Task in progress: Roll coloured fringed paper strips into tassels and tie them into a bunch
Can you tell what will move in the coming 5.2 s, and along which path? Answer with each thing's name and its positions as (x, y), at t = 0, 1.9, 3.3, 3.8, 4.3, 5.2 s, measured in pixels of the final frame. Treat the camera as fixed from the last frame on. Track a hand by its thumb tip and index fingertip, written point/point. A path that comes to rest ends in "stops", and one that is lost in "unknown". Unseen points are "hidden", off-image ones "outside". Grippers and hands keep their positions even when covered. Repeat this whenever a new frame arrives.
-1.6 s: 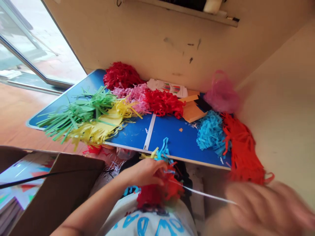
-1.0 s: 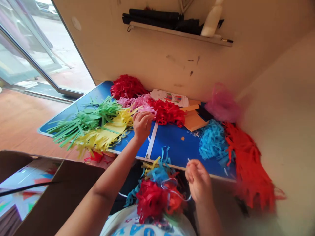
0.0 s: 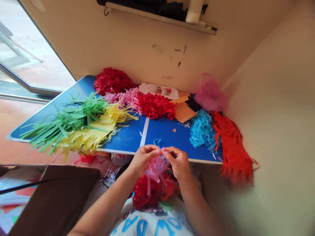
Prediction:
yellow fringed paper strip: (101, 128) (101, 128) (101, 126) (127, 114) (155, 125) (156, 128)
left hand: (162, 151)/(160, 152) (131, 142)/(135, 142) (99, 127)/(102, 127) (132, 126)/(140, 120) (153, 129)/(159, 127) (152, 132)/(157, 128)

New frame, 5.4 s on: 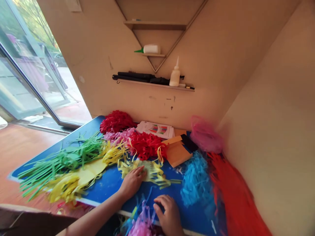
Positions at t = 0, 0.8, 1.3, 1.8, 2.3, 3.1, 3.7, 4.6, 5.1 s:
yellow fringed paper strip: (147, 172) (139, 173) (143, 173) (144, 174) (143, 174) (143, 171) (143, 170) (142, 167) (139, 170)
left hand: (141, 178)/(147, 173) (123, 180)/(131, 180) (141, 180)/(141, 178) (137, 170)/(136, 174) (137, 170)/(139, 168) (135, 174)/(138, 173) (138, 169)/(137, 171) (136, 167)/(138, 169) (139, 173)/(141, 173)
right hand: (155, 204)/(153, 205) (148, 182)/(146, 184) (151, 179)/(149, 182) (152, 172)/(152, 175) (152, 172)/(154, 171) (151, 176)/(151, 177) (152, 171)/(153, 174) (147, 169)/(146, 172) (143, 172)/(143, 175)

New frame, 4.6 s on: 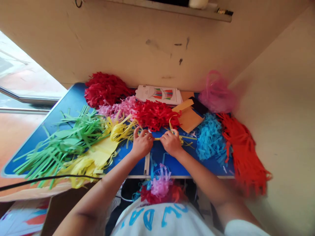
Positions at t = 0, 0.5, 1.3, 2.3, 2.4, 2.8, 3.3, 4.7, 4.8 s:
yellow fringed paper strip: (157, 139) (156, 142) (158, 143) (157, 144) (157, 144) (157, 144) (159, 142) (159, 174) (160, 173)
left hand: (150, 139)/(152, 140) (155, 144)/(157, 144) (149, 143)/(147, 146) (150, 145)/(153, 146) (148, 146)/(151, 146) (150, 144)/(149, 145) (154, 145)/(156, 147) (160, 156)/(162, 157) (162, 158)/(164, 158)
right hand: (161, 138)/(161, 141) (159, 142)/(158, 145) (167, 140)/(168, 142) (163, 143)/(163, 145) (165, 143)/(165, 145) (165, 143)/(166, 144) (162, 142)/(163, 144) (164, 157)/(166, 158) (165, 156)/(166, 155)

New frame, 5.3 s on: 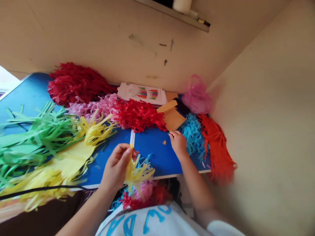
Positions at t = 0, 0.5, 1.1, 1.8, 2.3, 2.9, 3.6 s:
yellow fringed paper strip: (136, 169) (140, 171) (141, 172) (143, 161) (146, 163) (143, 164) (137, 176)
left hand: (132, 149)/(132, 150) (143, 154)/(144, 156) (146, 163)/(144, 156) (145, 166)/(148, 166) (152, 167)/(153, 167) (154, 169)/(154, 170) (150, 168)/(150, 169)
right hand: (170, 134)/(168, 133) (147, 154)/(146, 154) (145, 160)/(146, 158) (150, 163)/(148, 164) (156, 165)/(153, 166) (156, 167)/(153, 170) (173, 186)/(171, 189)

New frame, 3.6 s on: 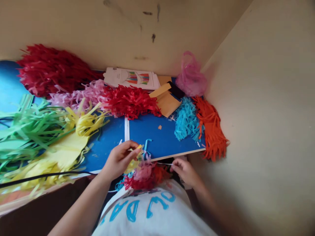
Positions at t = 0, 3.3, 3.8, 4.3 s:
yellow fringed paper strip: (135, 159) (127, 167) stops
green fringed paper strip: (25, 128) outside outside outside
left hand: (144, 150)/(144, 151) (14, 148)/(24, 147) outside (56, 110)/(62, 109)

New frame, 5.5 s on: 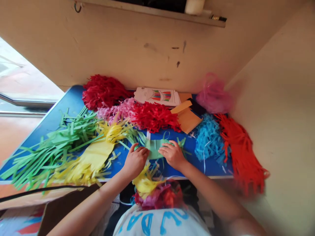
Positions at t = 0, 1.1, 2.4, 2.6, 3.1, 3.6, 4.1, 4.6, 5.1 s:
left hand: (144, 155)/(151, 154) (147, 147)/(144, 151) (151, 148)/(153, 147) (151, 145)/(151, 146) (152, 144)/(148, 147) (152, 145)/(155, 145) (152, 144)/(154, 146) (148, 147)/(149, 148) (149, 145)/(147, 148)
right hand: (163, 152)/(158, 152) (162, 144)/(166, 146) (165, 148)/(163, 144) (166, 142)/(166, 144) (166, 141)/(167, 143) (163, 145)/(164, 145) (160, 142)/(159, 144) (167, 143)/(168, 144) (167, 140)/(169, 142)

